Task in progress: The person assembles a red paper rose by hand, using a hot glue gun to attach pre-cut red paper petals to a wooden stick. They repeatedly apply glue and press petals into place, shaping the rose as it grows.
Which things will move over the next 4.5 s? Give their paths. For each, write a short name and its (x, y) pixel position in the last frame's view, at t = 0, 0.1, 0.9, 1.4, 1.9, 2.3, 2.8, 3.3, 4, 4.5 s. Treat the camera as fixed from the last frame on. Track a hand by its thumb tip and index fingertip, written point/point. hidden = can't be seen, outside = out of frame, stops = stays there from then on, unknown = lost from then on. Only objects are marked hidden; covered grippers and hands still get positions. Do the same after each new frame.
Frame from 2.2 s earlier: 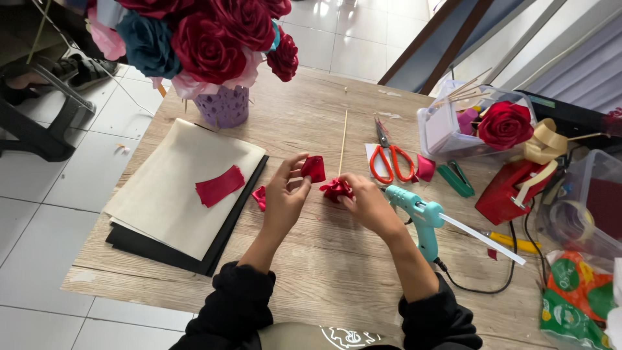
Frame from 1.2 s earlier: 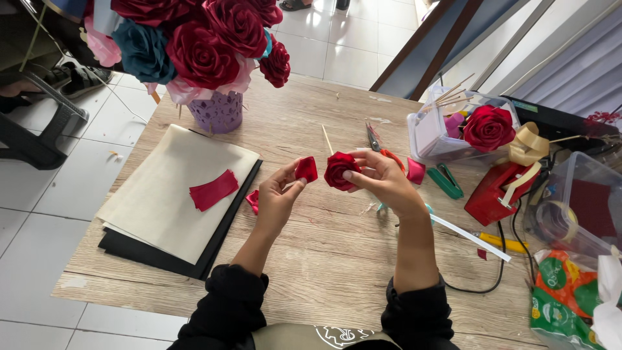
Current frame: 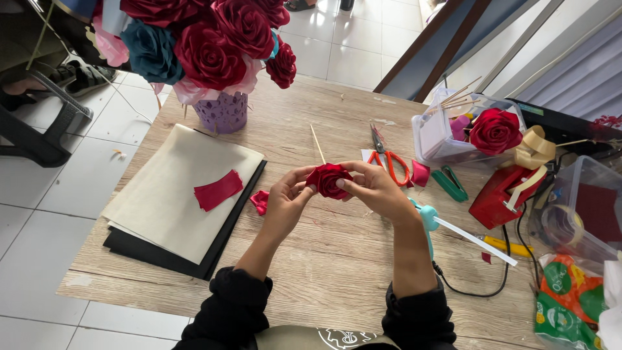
red rose on a wooden stick: (330, 181) (330, 182) (331, 184) (322, 184) (328, 179) (342, 168) (352, 165) (351, 170) (356, 176) (349, 163)
left hand: (318, 187)/(317, 164) (317, 188)/(317, 166) (313, 189)/(322, 169) (304, 183)/(316, 168) (299, 179)/(309, 167) (330, 170)/(335, 152) (336, 154)/(347, 149) (336, 154)/(347, 152) (345, 162)/(353, 161) (345, 166)/(348, 146)
right hand: (335, 183)/(330, 166) (335, 183)/(329, 166) (330, 185)/(328, 167) (323, 185)/(321, 170) (333, 180)/(337, 165) (346, 172)/(348, 154) (356, 171)/(358, 144) (354, 173)/(350, 151) (357, 177)/(360, 149) (356, 171)/(359, 150)

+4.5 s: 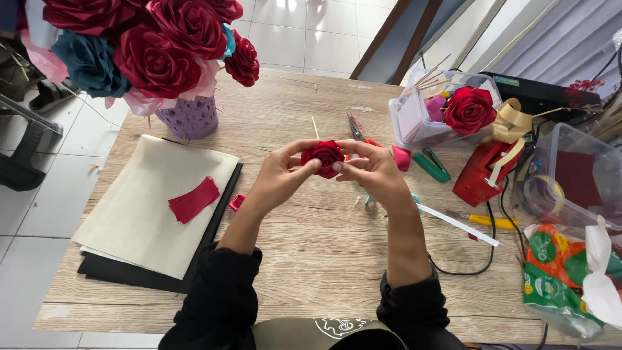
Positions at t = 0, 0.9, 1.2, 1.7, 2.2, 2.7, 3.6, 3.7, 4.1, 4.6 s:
red rose on a wooden stick: (324, 158) (325, 157) (326, 156) (326, 159) (329, 162) (325, 163) (307, 198) (319, 199) stops
red folded petal: (236, 203) (236, 203) (236, 203) (236, 203) (236, 203) (236, 203) (274, 204) (278, 205) (299, 205) (317, 191)
teal hot glue gun: (413, 200) (413, 200) (413, 200) (413, 200) (413, 200) (413, 200) (413, 200) (413, 200) (413, 200) (385, 210)
left hand: (319, 163)/(322, 141) (305, 158)/(319, 136) (301, 159)/(322, 140) (321, 165)/(320, 147) (306, 152)/(323, 145) (310, 150)/(320, 155) (258, 189)/(248, 184) (254, 188)/(255, 182) (297, 196)/(310, 193) (316, 196)/(313, 172)
right hand: (332, 166)/(333, 144) (330, 170)/(331, 140) (336, 168)/(332, 137) (327, 168)/(329, 142) (334, 167)/(336, 148) (324, 167)/(328, 148) (317, 207)/(314, 188) (327, 218)/(326, 198) (412, 247)/(441, 228) (368, 223)/(365, 218)

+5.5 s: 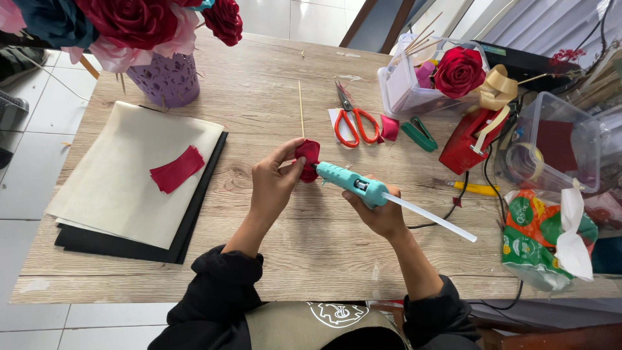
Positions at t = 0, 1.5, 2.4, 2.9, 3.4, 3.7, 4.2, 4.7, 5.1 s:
red rose on a wooden stick: (308, 172) (308, 172) (308, 172) (308, 172) (308, 172) (308, 172) (308, 172) (304, 166) (316, 148)
red folded petal: (308, 153) (316, 159) (317, 160) (317, 160) (315, 161) (311, 159) (280, 146) (268, 142) (263, 135)
teal hot glue gun: (356, 185) (373, 178) (379, 177) (380, 179) (375, 184) (397, 172) (375, 175) stops
left hand: (304, 162)/(303, 140) (310, 167)/(314, 149) (310, 169)/(315, 151) (309, 169)/(314, 150) (307, 169)/(311, 149) (304, 168)/(307, 149) (271, 147)/(276, 129) (265, 144)/(264, 126) (261, 140)/(254, 120)
right hand: (344, 192)/(354, 197) (358, 186)/(371, 197) (360, 185)/(370, 194) (358, 190)/(370, 198) (353, 195)/(363, 199) (373, 179)/(374, 186) (394, 212)/(414, 196) (303, 184)/(295, 153) (321, 155)/(316, 136)

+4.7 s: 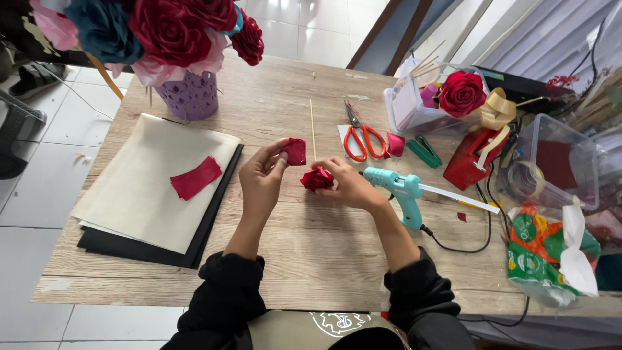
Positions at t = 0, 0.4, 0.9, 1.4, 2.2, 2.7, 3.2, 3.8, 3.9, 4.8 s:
red rose on a wooden stick: (317, 179) (331, 162) (354, 140) (350, 136) (341, 140) (338, 142) (335, 142) (331, 146) stops
red folded petal: (294, 152) (287, 144) (316, 134) (321, 135) (322, 135) hidden hidden hidden hidden hidden
left hand: (285, 155)/(286, 139) (282, 151)/(277, 133) (310, 138)/(314, 123) (315, 139)/(318, 124) (323, 140)/(327, 126) (322, 139)/(328, 128) (319, 130)/(326, 128) (327, 136)/(333, 133) (325, 137)/(331, 131) (335, 152)/(331, 136)
right hand: (318, 194)/(311, 165) (337, 167)/(332, 149) (360, 143)/(360, 138) (357, 139)/(355, 132) (348, 141)/(348, 130) (344, 141)/(344, 131) (343, 142)/(342, 134) (337, 149)/(338, 134) (337, 149)/(338, 134) (336, 155)/(334, 134)

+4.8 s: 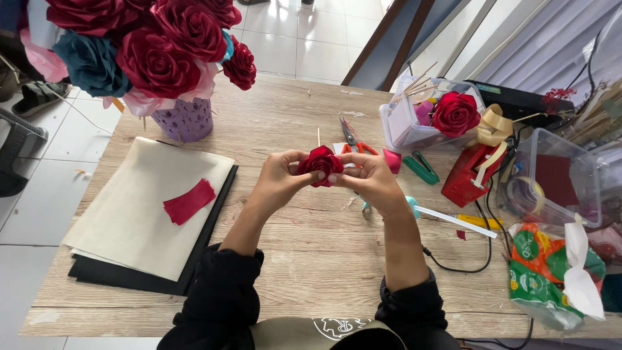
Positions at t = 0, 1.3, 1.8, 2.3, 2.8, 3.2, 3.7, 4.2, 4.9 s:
red rose on a wooden stick: (321, 166) (332, 156) (338, 153) (343, 158) (341, 158) (337, 154) (343, 165) stops
left hand: (326, 175)/(323, 159) (324, 174)/(322, 150) (324, 168)/(323, 142) (330, 173)/(328, 144) (331, 168)/(332, 151) (328, 167)/(325, 155) (330, 175)/(330, 168) (326, 164)/(330, 159) (321, 173)/(328, 160)
right hand: (327, 179)/(326, 157) (344, 178)/(346, 150) (350, 173)/(350, 142) (351, 181)/(354, 144) (339, 185)/(348, 142) (339, 183)/(351, 131) (333, 183)/(334, 148) (333, 197)/(341, 137) (337, 183)/(344, 138)

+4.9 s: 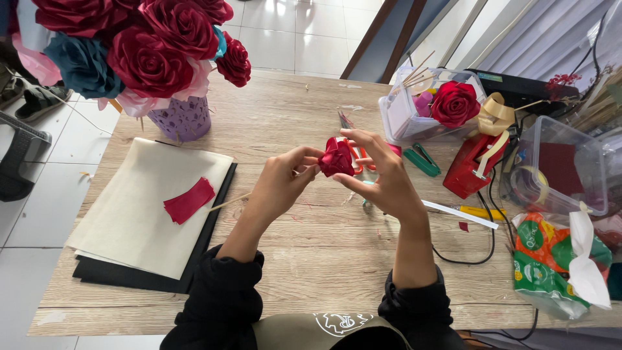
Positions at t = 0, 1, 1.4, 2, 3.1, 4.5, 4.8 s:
red rose on a wooden stick: (336, 158) (339, 195) (338, 201) (344, 193) (351, 178) stops
teal hot glue gun: (371, 197) (371, 197) (371, 197) (371, 197) (406, 203) (408, 202) (432, 199)
left hand: (319, 169)/(325, 155) (331, 195)/(332, 185) (326, 193)/(329, 197) (335, 184)/(331, 185) (343, 173)/(341, 175) (346, 175)/(344, 175) (338, 182)/(345, 173)
right hand: (335, 178)/(340, 132) (346, 185)/(342, 181) (345, 186)/(341, 187) (402, 246)/(427, 251) (386, 211)/(384, 217) (385, 209)/(384, 221) (408, 201)/(401, 206)

